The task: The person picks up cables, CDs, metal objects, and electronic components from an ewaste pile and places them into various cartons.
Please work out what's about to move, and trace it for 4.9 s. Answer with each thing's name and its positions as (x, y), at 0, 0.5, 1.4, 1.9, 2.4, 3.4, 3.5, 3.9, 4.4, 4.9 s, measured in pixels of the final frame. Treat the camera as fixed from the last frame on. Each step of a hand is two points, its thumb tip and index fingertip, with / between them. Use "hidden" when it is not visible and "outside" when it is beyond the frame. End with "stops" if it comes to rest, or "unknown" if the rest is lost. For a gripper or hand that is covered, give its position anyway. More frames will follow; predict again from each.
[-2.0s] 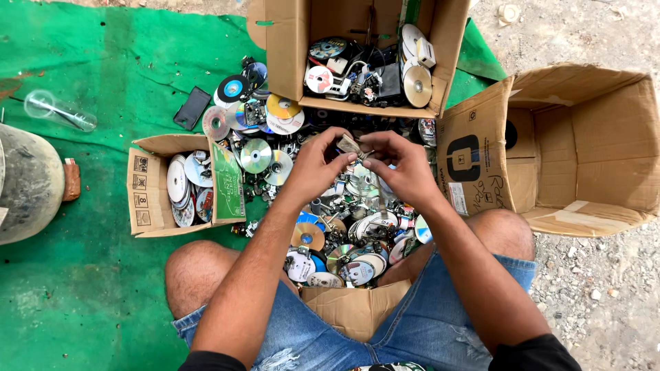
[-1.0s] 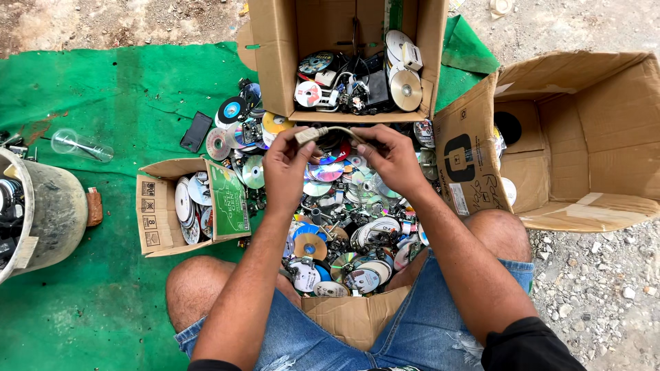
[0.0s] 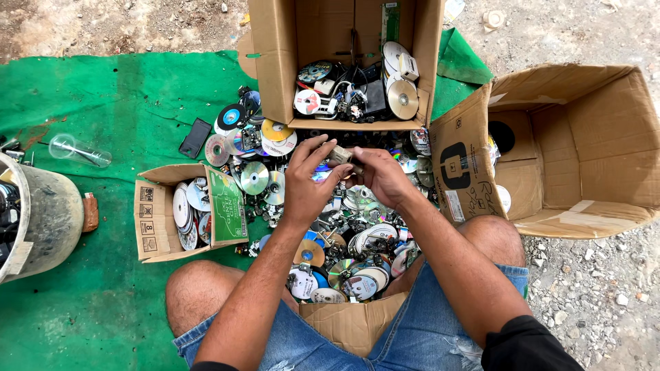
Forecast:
short cable with beige connector: (343, 157) (349, 142) hidden hidden hidden hidden hidden hidden hidden hidden
gold CD: (308, 255) (308, 255) (308, 255) (312, 218) (319, 154) (325, 152) (325, 151) (315, 148) (169, 183) (187, 202)
left hand: (349, 164)/(336, 141) (337, 179)/(322, 146) (315, 167)/(303, 150) (309, 170)/(299, 153) (300, 160)/(285, 145) (300, 154)/(305, 164) (302, 154)/(306, 164) (291, 156)/(293, 158) (168, 201)/(169, 200) (189, 210)/(179, 221)
right hand: (354, 149)/(337, 151) (356, 144)/(349, 144) (339, 188)/(332, 185) (313, 256)/(307, 253) (340, 164)/(334, 174) (352, 147)/(351, 144) (352, 146)/(352, 143) (348, 150)/(348, 133) (313, 187)/(309, 178) (304, 241)/(296, 230)

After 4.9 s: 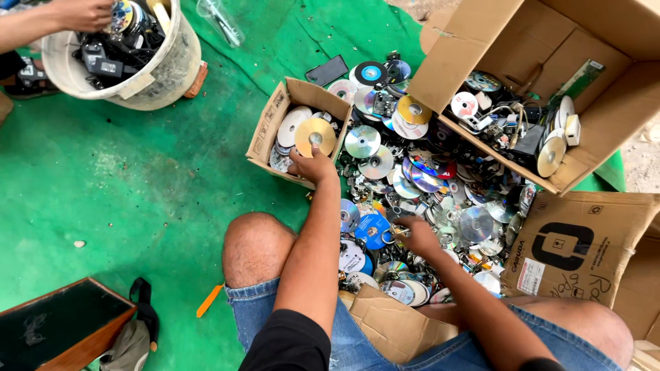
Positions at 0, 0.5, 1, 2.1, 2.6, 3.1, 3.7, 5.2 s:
blue Intel CD: (372, 232) (372, 232) (372, 232) (472, 186) (485, 181) (504, 178) (501, 168) (571, 157)
left hand: (314, 146)/(297, 150) (448, 138)/(444, 124) (467, 159)/(464, 154) (481, 188)/(486, 172) (497, 185)/(502, 176) (509, 176)/(526, 180) (496, 167)/(487, 157) (470, 187)/(459, 170)
right hand: (394, 236)/(391, 221) (384, 238)/(379, 213) (418, 226)/(414, 222) (521, 208)/(523, 201) (548, 198)/(548, 188) (556, 196)/(558, 196) (551, 191)/(545, 184) (371, 219)/(371, 214)

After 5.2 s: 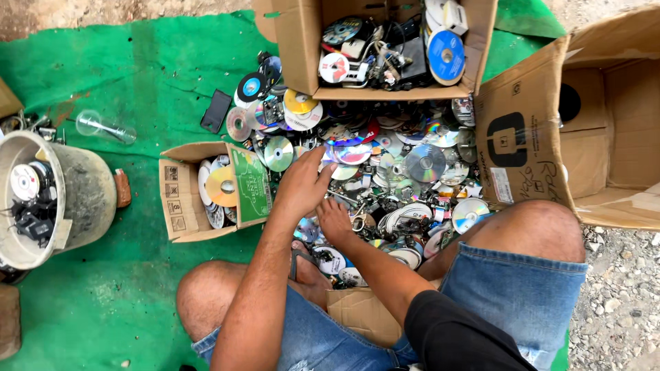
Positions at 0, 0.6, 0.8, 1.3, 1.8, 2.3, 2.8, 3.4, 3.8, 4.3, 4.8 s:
yellow and blue movie disc: (307, 229) (339, 147) (350, 155) (345, 146) (358, 141) (358, 133) (423, 85) (444, 63) stops
pale picture-printed disc: hidden (326, 231) (326, 231) (326, 231) (326, 231) (326, 231) (326, 231) (326, 231) (326, 231) (321, 231) (361, 179)
left hand: (334, 162)/(325, 148) (326, 149)/(313, 138) (328, 144)/(328, 124) (321, 143)/(314, 124) (322, 134)/(336, 156) (320, 132)/(327, 123) (336, 146)/(337, 129) (335, 153)/(345, 145) (325, 147)/(334, 136) (314, 141)/(324, 130) (328, 148)/(337, 138)
right hand: (321, 216)/(319, 210) (355, 149)/(354, 151) (386, 165)/(379, 172) (383, 146)/(375, 151) (384, 132)/(384, 129) (390, 134)/(382, 128) (438, 99)/(440, 90) (419, 102)/(421, 92) (328, 214)/(315, 209) (333, 228)/(327, 221) (382, 174)/(380, 162)

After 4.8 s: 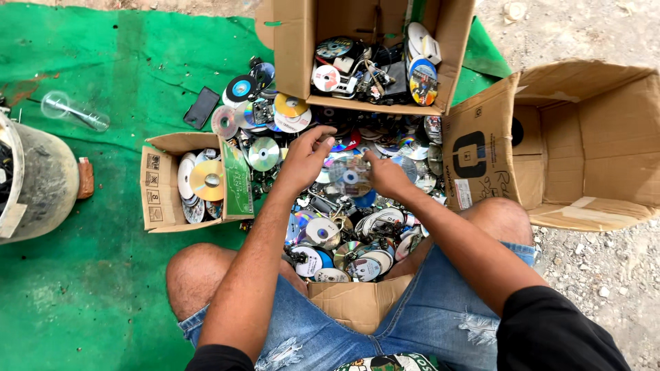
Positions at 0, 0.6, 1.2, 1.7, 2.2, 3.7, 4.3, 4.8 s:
pale picture-printed disc: (350, 175) (367, 135) (356, 134) (349, 124) (336, 74) (332, 47) stops
blue Intel CD: hidden hidden hidden hidden hidden (392, 145) (399, 143) (368, 130)
left hand: (329, 139)/(336, 131) (348, 148)/(350, 128) (334, 137)/(351, 136) (321, 133)/(311, 124) (330, 134)/(324, 132) (340, 138)/(334, 135) (337, 141)/(331, 138) (343, 141)/(348, 133)
right hand: (367, 174)/(365, 163) (395, 135)/(391, 131) (390, 127)/(385, 132) (371, 132)/(371, 122) (347, 83)/(354, 82) (391, 146)/(397, 150) (396, 150)/(410, 146) (388, 163)/(381, 165)

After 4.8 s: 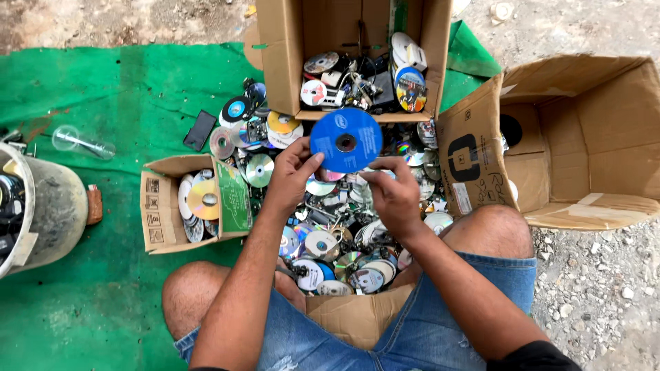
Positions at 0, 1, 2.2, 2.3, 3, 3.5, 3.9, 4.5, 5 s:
blue Intel CD: (345, 141) (333, 129) (416, 74) (507, 50) (503, 145) (504, 141) (506, 135) stops
silvery blue DVD: (289, 241) (289, 241) (289, 241) (289, 241) (289, 241) (289, 241) (289, 241) (281, 241) (336, 152)
left hand: (322, 153)/(328, 146) (312, 144)/(304, 116) (319, 150)/(316, 137) (324, 157)/(322, 145) (338, 199)/(336, 190) (350, 184)/(350, 173) (316, 156)/(315, 145) (306, 146)/(304, 137) (310, 155)/(303, 137)
right hand: (370, 173)/(362, 175) (362, 148)/(357, 125) (427, 97)/(435, 91) (500, 79)/(511, 77) (497, 158)/(510, 154) (502, 106)/(504, 104) (338, 197)/(335, 194) (286, 239)/(284, 240) (356, 155)/(360, 141)

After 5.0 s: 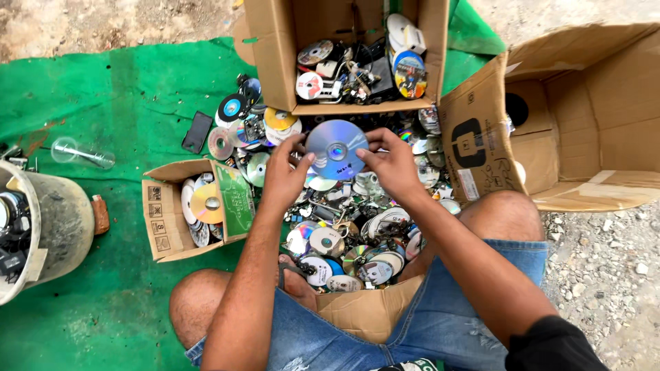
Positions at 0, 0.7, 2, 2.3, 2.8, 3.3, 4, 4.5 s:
silvery blue DVD: (337, 150) (347, 140) (199, 210) (193, 229) stops
collage-printed disc with purple underside: hidden hidden hidden hidden hidden hidden (340, 149) (349, 123)
left hand: (310, 156)/(302, 137) (321, 149)/(329, 152) (305, 150)/(295, 132) (320, 150)/(309, 130) (308, 145)/(301, 131) (324, 148)/(315, 137) (315, 149)/(318, 131) (323, 148)/(317, 126)
right hand: (357, 152)/(361, 137) (373, 130)/(370, 133) (204, 214)/(204, 197) (252, 196)/(249, 191) (316, 173)/(314, 166) (327, 157)/(326, 149) (372, 150)/(369, 131) (362, 130)/(377, 115)

